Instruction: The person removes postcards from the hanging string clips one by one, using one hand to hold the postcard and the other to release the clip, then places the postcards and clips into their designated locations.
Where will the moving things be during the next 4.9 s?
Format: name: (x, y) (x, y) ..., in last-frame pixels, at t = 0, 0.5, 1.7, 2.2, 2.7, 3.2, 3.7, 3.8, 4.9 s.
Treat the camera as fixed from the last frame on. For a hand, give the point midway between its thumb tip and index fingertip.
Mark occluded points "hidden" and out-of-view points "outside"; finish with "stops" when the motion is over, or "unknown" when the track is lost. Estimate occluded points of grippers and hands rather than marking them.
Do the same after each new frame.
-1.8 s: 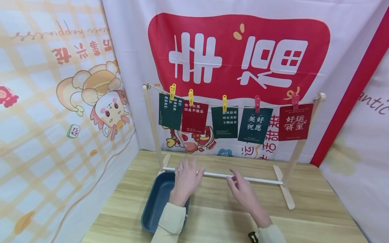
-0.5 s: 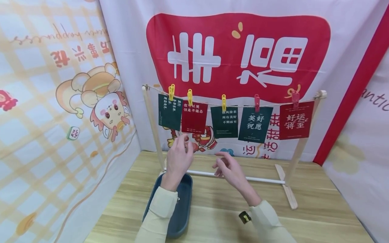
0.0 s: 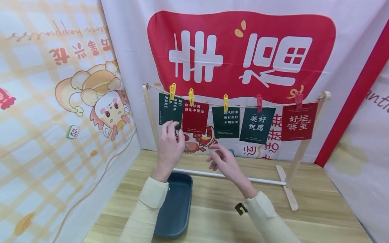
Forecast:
left hand: (178, 126) (172, 112) (170, 84) (170, 82) (171, 84) (172, 85) stops
right hand: (207, 149) (201, 139) (187, 128) (183, 123) (180, 121) (177, 119) stops

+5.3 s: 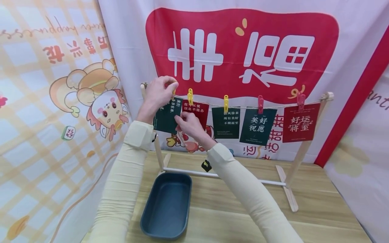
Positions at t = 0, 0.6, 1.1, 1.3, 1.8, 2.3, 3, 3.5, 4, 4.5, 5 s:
green postcard with white text: (168, 115) (169, 117) (169, 119) (169, 120) (172, 126) (178, 137) (195, 146) (208, 154) (217, 166) (226, 177) (234, 187)
yellow clothespin: (174, 89) (173, 88) (173, 86) (173, 83) (173, 75) (174, 75) (168, 87) (164, 98) (162, 115) (166, 135) (171, 154)
left hand: (174, 83) (174, 79) (173, 77) (173, 76) (171, 69) (169, 74) (164, 91) (159, 101) (158, 119) (161, 139) (165, 157)
right hand: (173, 120) (173, 122) (175, 124) (175, 126) (178, 132) (185, 142) (200, 147) (212, 155) (221, 166) (229, 178) (240, 189)

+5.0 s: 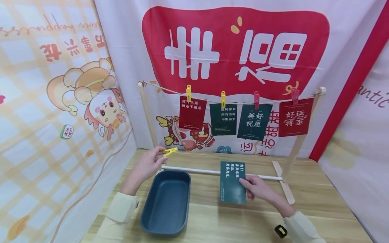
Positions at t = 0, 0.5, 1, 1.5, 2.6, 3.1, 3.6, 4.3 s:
green postcard with white text: (233, 182) (242, 194) (251, 203) (260, 210) (266, 216) (266, 216) (266, 217) (263, 220)
yellow clothespin: (170, 152) (171, 164) (174, 174) (176, 182) (174, 189) stops
left hand: (164, 154) (165, 166) (168, 176) (170, 184) (167, 187) (166, 189) (168, 184) (169, 174)
right hand: (238, 184) (247, 194) (256, 203) (263, 209) (269, 214) (269, 215) (267, 213) (256, 197)

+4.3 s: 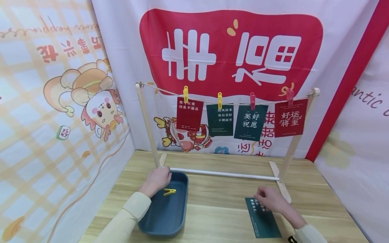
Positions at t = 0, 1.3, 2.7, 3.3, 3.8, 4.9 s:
left hand: (167, 175) (169, 149) (177, 114) (180, 99) (181, 90) (185, 89)
right hand: (253, 197) (234, 177) (211, 146) (204, 135) (200, 128) (194, 122)

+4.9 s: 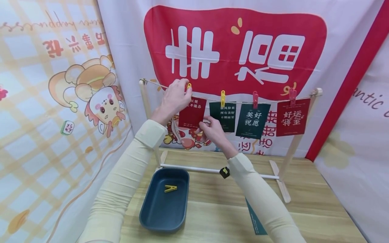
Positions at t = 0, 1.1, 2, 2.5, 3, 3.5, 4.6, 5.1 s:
red postcard with white text: (192, 113) (190, 116) (190, 118) (191, 119) (191, 126) (196, 133) (215, 155) (229, 163)
yellow clothespin: (189, 88) (189, 89) (191, 93) (190, 90) (189, 86) (185, 85) (177, 106) (174, 123)
left hand: (189, 87) (191, 88) (190, 86) (188, 82) (187, 82) (183, 82) (172, 107) (167, 124)
right hand: (197, 120) (194, 122) (194, 123) (195, 124) (196, 130) (202, 137) (220, 157) (234, 165)

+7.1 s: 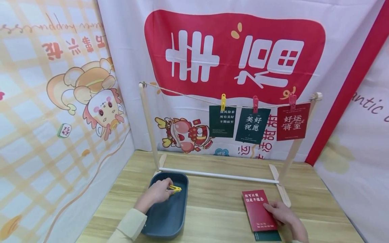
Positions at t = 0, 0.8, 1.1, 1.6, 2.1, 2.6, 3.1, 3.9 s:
red postcard with white text: (259, 211) (262, 215) (262, 218) stops
yellow clothespin: (175, 188) (174, 199) (174, 200) (173, 198) stops
left hand: (171, 188) (168, 194) (166, 196) (164, 196) (163, 197) (166, 191) (172, 180) (181, 167)
right hand: (262, 209) (263, 211) (264, 214) (265, 217) (266, 216) (263, 208) (258, 198) (254, 192)

